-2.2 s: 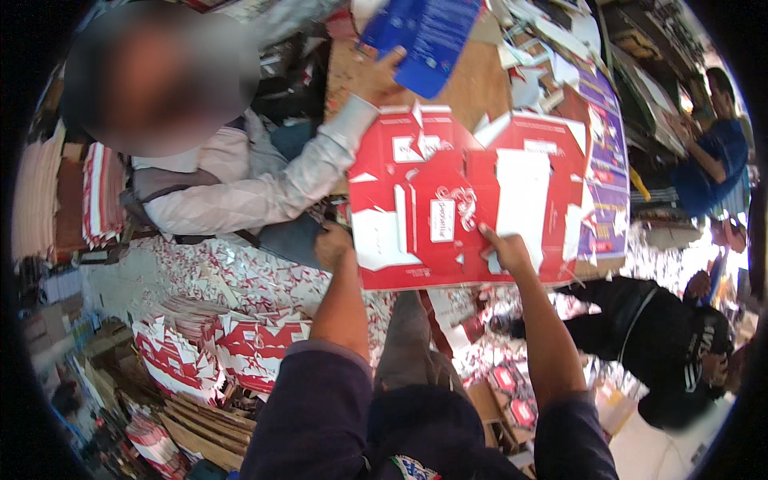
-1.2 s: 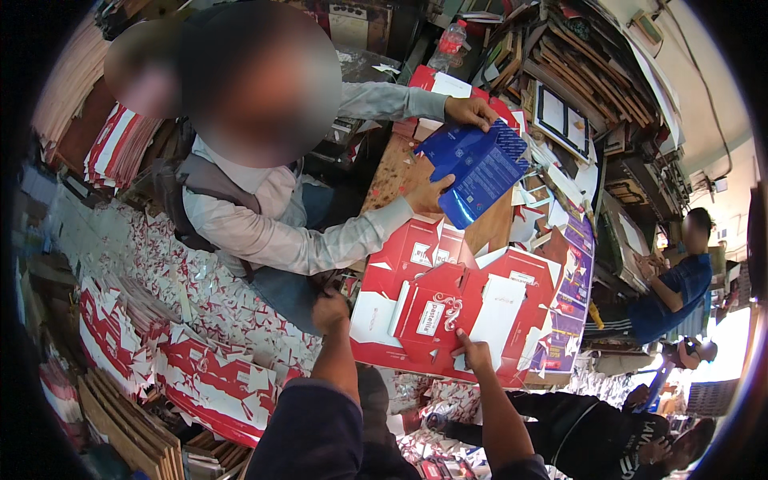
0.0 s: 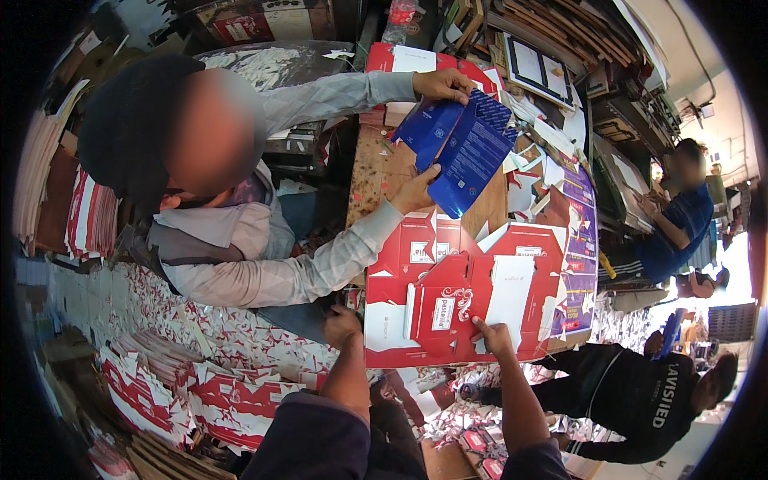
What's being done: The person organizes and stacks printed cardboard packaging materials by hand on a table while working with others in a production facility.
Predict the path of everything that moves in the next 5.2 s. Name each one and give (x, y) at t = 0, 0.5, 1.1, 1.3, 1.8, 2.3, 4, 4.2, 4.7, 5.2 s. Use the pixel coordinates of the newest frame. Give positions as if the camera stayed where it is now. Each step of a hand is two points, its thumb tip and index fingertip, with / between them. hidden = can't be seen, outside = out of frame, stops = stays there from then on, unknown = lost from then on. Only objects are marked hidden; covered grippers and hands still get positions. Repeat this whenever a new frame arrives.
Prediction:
left hand: (333, 305)/(338, 317) (334, 307)/(338, 316) (336, 307)/(339, 317) (337, 307)/(340, 316) (335, 306)/(340, 318) (329, 307)/(335, 319) (316, 390)/(317, 386) (339, 412)/(339, 411) (347, 412)/(347, 409) (347, 408)/(346, 406)
right hand: (475, 319)/(477, 340) (475, 319)/(478, 340) (475, 320)/(478, 340) (476, 320)/(478, 340) (476, 319)/(478, 340) (469, 322)/(472, 341) (459, 338)/(455, 350) (468, 390)/(468, 384) (449, 401)/(445, 391) (466, 377)/(460, 371)

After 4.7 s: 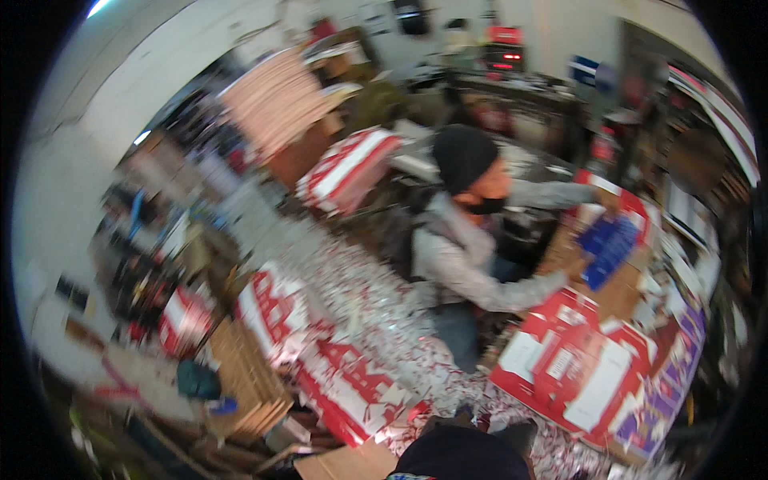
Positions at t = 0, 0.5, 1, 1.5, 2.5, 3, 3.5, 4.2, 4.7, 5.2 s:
bundle of red and white carton blanks: (584, 374) (584, 374) (584, 374) (584, 374) (584, 374) (584, 374) (584, 374) (579, 374) (580, 370) (619, 350)
left hand: (443, 413)/(443, 412) (446, 410)/(445, 410) (449, 407)/(446, 407) (454, 415)/(450, 414) (615, 244)/(613, 231) (614, 247)/(604, 229) (631, 284)/(632, 265) (507, 351)/(493, 338) (534, 367)/(518, 343) (560, 339)/(556, 316)
right hand: (515, 454)/(518, 447) (547, 424)/(545, 422) (606, 256)/(610, 258) (606, 269)/(608, 274) (645, 246)/(649, 220) (643, 245)/(639, 216) (646, 249)/(653, 220) (620, 385)/(636, 379) (622, 365)/(623, 366) (655, 375)/(663, 364)

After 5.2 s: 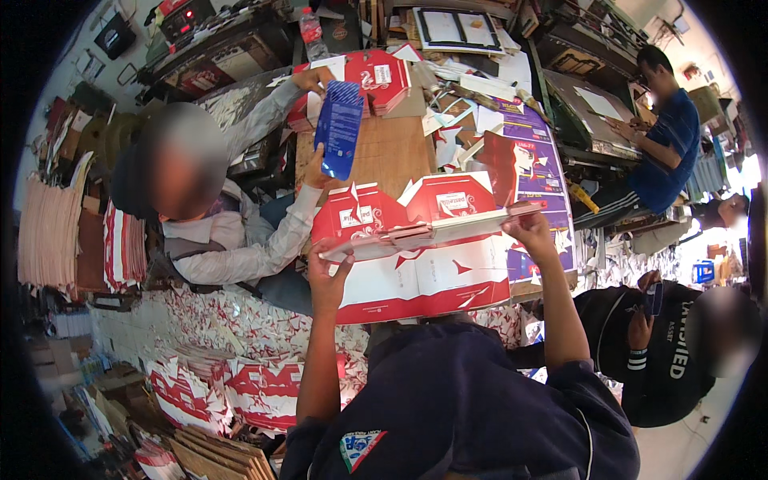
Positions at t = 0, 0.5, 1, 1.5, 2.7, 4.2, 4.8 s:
bundle of red and white carton blanks: (430, 233) (438, 234) (461, 227) (453, 231) (536, 222) (412, 245) (409, 246)
left hand: (356, 259)/(336, 240) (377, 263)/(340, 227) (384, 241)/(378, 237) (344, 295)/(307, 274) (461, 270)/(442, 263) (445, 241)/(425, 219) (443, 246)/(420, 233)
right hand: (503, 229)/(507, 210) (493, 233)/(497, 221) (488, 230)/(492, 218) (489, 234)/(492, 221) (548, 249)/(545, 246) (444, 233)/(443, 220) (427, 203)/(428, 221)

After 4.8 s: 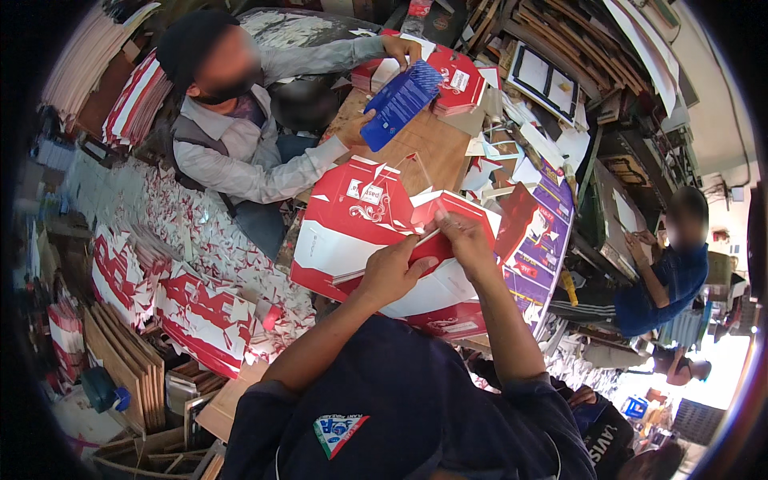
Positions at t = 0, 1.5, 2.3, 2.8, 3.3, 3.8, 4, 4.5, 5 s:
bundle of red and white carton blanks: (426, 246) (417, 281) (433, 238) (440, 243) (437, 251) (391, 278) (395, 281) (376, 271) (371, 269)
left hand: (435, 260)/(419, 237) (381, 258)/(378, 246) (374, 227)/(364, 207) (389, 239)/(371, 211) (382, 241)/(365, 228) (354, 254)/(336, 247) (353, 253)/(337, 248) (355, 256)/(340, 253) (347, 255)/(339, 253)
right hand: (442, 213)/(434, 230) (439, 291)/(450, 241) (501, 269)/(512, 255) (503, 268)/(516, 253) (497, 277)/(507, 270) (446, 296)/(455, 291) (447, 297)/(471, 296) (386, 260)/(408, 238) (380, 257)/(402, 233)

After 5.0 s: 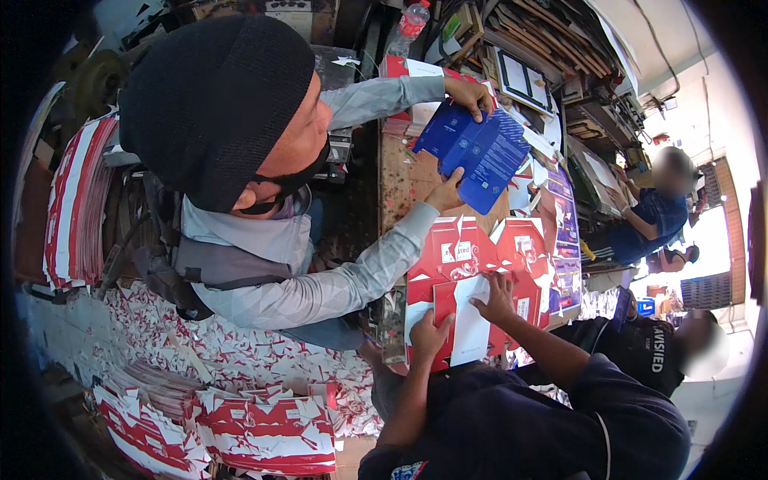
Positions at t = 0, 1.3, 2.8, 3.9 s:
left hand: (454, 315)/(438, 316) (448, 315)/(440, 316) (439, 315)/(430, 313) (445, 312)/(433, 311)
right hand: (473, 301)/(487, 272) (473, 302)/(486, 272) (464, 302)/(478, 274) (490, 291)/(490, 270)

